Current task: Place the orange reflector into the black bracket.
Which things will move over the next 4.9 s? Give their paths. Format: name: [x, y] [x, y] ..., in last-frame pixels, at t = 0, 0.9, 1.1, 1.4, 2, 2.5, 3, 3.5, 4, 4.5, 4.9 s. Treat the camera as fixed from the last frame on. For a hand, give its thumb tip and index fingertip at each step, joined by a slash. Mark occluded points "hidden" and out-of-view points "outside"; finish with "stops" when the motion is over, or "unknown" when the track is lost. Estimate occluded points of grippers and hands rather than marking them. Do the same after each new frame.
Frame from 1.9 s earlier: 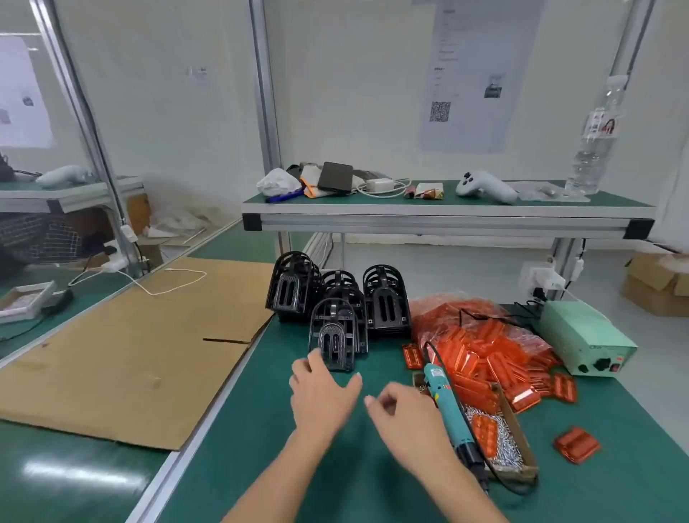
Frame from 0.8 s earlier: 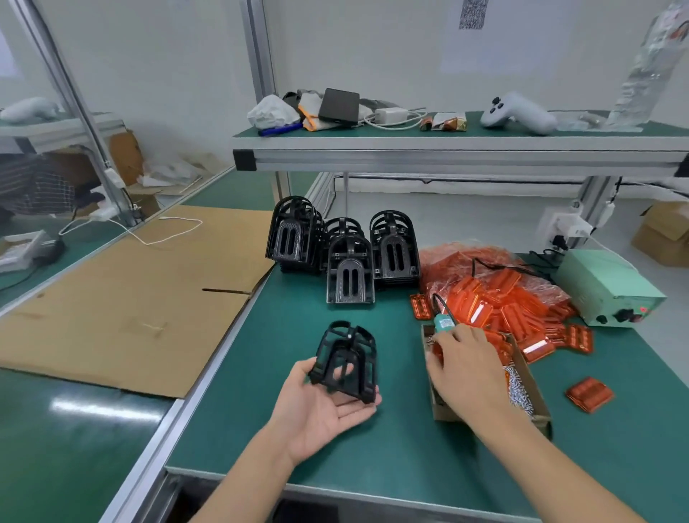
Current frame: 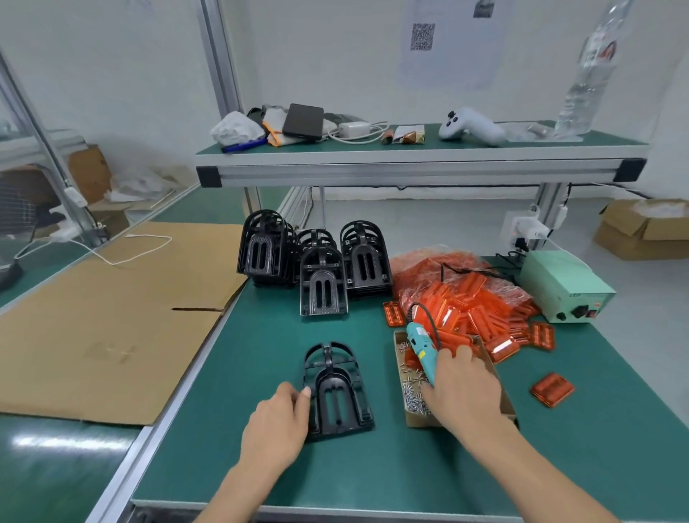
teal electric drill: [425, 354] [548, 333] [563, 324] [542, 325] [527, 336] [480, 360] [482, 360] [479, 359] [482, 360] [486, 359] [502, 367]
orange reflector: hidden [428, 356] [428, 356] [437, 361] [335, 365] [337, 412] [340, 407] [337, 401] stops
left hand: [306, 386]/[297, 404] [305, 390]/[301, 392] [357, 360]/[355, 357] [426, 359]/[435, 345] [331, 373]/[335, 360] [320, 424]/[340, 405] [345, 424]/[343, 407] [347, 417]/[347, 408] [348, 413]/[347, 407] [351, 413]/[347, 412] [348, 421]/[339, 415]
right hand: [420, 379]/[443, 360] [583, 279]/[488, 299] [607, 279]/[503, 288] [556, 278]/[489, 288] [538, 289]/[479, 300] [495, 311]/[445, 321] [493, 315]/[445, 324] [491, 313]/[443, 324] [491, 316]/[444, 325] [496, 318]/[448, 327] [525, 335]/[477, 330]

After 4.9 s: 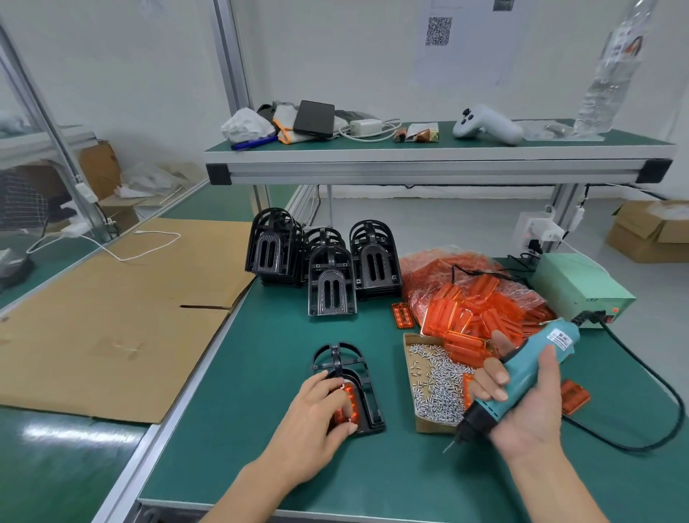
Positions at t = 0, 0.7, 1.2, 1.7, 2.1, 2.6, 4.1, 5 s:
black plastic bracket: [349, 388] [349, 388] [342, 389] [344, 391] [353, 393] [354, 394] [362, 397] [360, 395]
teal electric drill: [519, 375] [511, 387] [509, 387] [509, 387] [506, 386] stops
orange reflector: [347, 404] [348, 406] [347, 399] [349, 406] [357, 412] stops
left hand: [356, 425]/[348, 418] [353, 419]/[354, 400] [369, 412]/[333, 398] [359, 414]/[353, 380] [365, 426]/[367, 387] [366, 403]/[361, 388] [358, 431]/[356, 417] [370, 421]/[364, 421]
right hand: [542, 341]/[491, 335] [531, 353]/[485, 350] [529, 353]/[483, 349] [528, 352]/[482, 349] [524, 350]/[479, 349] [522, 349]/[478, 348] stops

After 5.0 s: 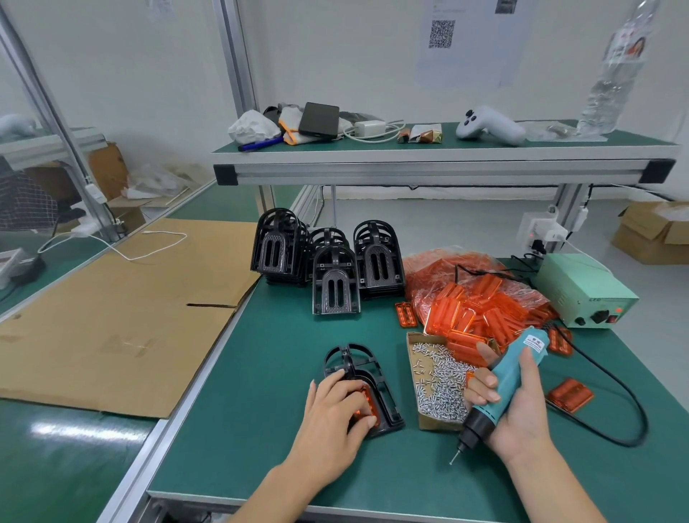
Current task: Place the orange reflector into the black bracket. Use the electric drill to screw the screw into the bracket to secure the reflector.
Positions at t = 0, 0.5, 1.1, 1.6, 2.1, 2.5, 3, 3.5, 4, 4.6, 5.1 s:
teal electric drill: [505, 384] [505, 383] [505, 387] [504, 385] [505, 339] [496, 347] [487, 346] [449, 318] [387, 306] [380, 306] [366, 314]
small silver screw: hidden hidden hidden hidden [411, 408] [406, 411] [399, 408] [372, 383] hidden hidden hidden
left hand: [373, 417]/[368, 417] [367, 421]/[362, 417] [429, 395]/[430, 387] [440, 380]/[443, 382] [400, 416]/[406, 407] [397, 422]/[405, 414] [389, 408]/[405, 418] [366, 384]/[376, 389] [368, 383]/[365, 383] [366, 383]/[364, 382] [365, 408]/[360, 398]
right hand: [521, 347]/[479, 347] [519, 347]/[477, 348] [523, 348]/[479, 349] [524, 346]/[479, 347] [538, 307]/[488, 302] [525, 314]/[477, 309] [509, 314]/[462, 311] [465, 288]/[426, 291] [373, 284]/[363, 301] [364, 290]/[359, 306] [342, 309]/[343, 317]

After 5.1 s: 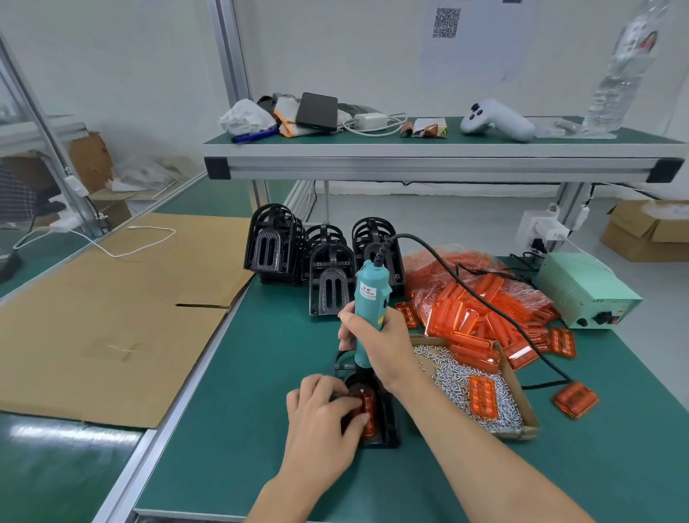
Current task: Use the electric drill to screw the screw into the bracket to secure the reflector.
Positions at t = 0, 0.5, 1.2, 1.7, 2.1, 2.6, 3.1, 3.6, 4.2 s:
black plastic bracket: [368, 401] [368, 401] [376, 402] [386, 394] [368, 394] stops
teal electric drill: [369, 318] [375, 320] [364, 333] [474, 315] [553, 327] [546, 323] [515, 329] [512, 327] [453, 334]
left hand: [367, 416]/[362, 404] [376, 440]/[363, 418] [376, 440]/[363, 419] [383, 412]/[381, 413] [424, 407]/[424, 383] [446, 384]/[441, 391] [393, 362]/[401, 376] [384, 360]/[392, 376] [370, 409]/[373, 407]
right hand: [343, 312]/[345, 322] [349, 312]/[357, 329] [335, 332]/[343, 347] [442, 290]/[442, 301] [527, 296]/[520, 310] [520, 292]/[514, 304] [505, 294]/[492, 307] [499, 291]/[482, 304] [420, 309]/[416, 325]

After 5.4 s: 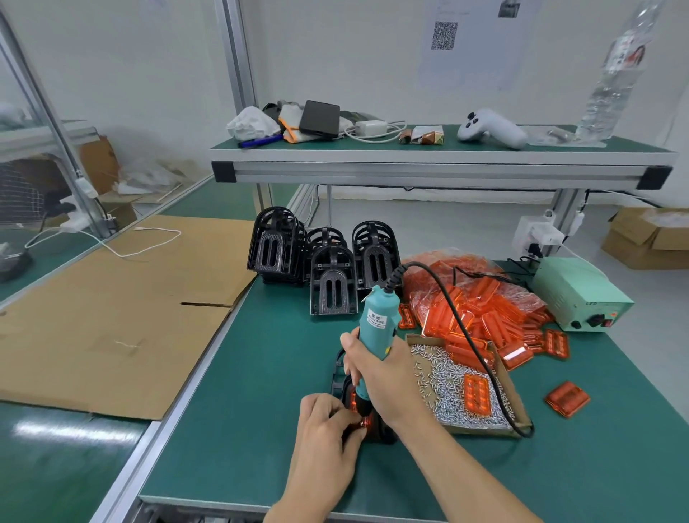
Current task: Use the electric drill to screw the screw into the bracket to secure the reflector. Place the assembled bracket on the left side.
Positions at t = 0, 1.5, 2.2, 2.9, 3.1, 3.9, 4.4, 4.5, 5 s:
black plastic bracket: [364, 402] [370, 396] [304, 378] [254, 323] [253, 319] [261, 316] stops
teal electric drill: [375, 343] [510, 393] [510, 391] [504, 391] stops
orange reflector: [361, 413] hidden [309, 388] [269, 326] [269, 323] stops
left hand: [364, 433]/[361, 423] [414, 442]/[370, 410] [281, 388]/[277, 404] [265, 341]/[265, 343] [269, 341]/[266, 342] [269, 334]/[259, 341] [355, 296]/[323, 281] [364, 306]/[328, 285] [346, 320]/[316, 294]
right hand: [344, 335]/[352, 353] [518, 355]/[503, 360] [511, 355]/[496, 363] [497, 341]/[477, 349] [498, 344]/[480, 352] [499, 351]/[484, 361] stops

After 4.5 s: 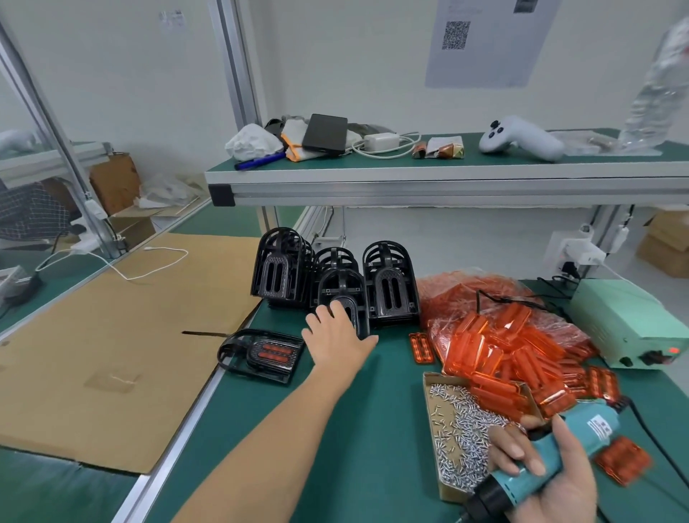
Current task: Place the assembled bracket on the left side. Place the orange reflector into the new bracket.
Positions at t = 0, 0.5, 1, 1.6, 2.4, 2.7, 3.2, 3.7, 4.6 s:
black plastic bracket: [343, 302] [331, 308] [288, 329] [371, 494] outside stops
black plastic bracket: hidden [379, 328] [386, 375] stops
orange reflector: [494, 385] [494, 385] [494, 385] [494, 385] [494, 385] [505, 389] [439, 402] [383, 495] [377, 513]
left hand: [376, 337]/[336, 314] [356, 352]/[324, 323] [319, 371]/[282, 342] [333, 498]/[374, 488] [454, 380]/[457, 368] [494, 389]/[501, 369] [439, 411]/[432, 408] [355, 518]/[369, 510] outside/[385, 519]

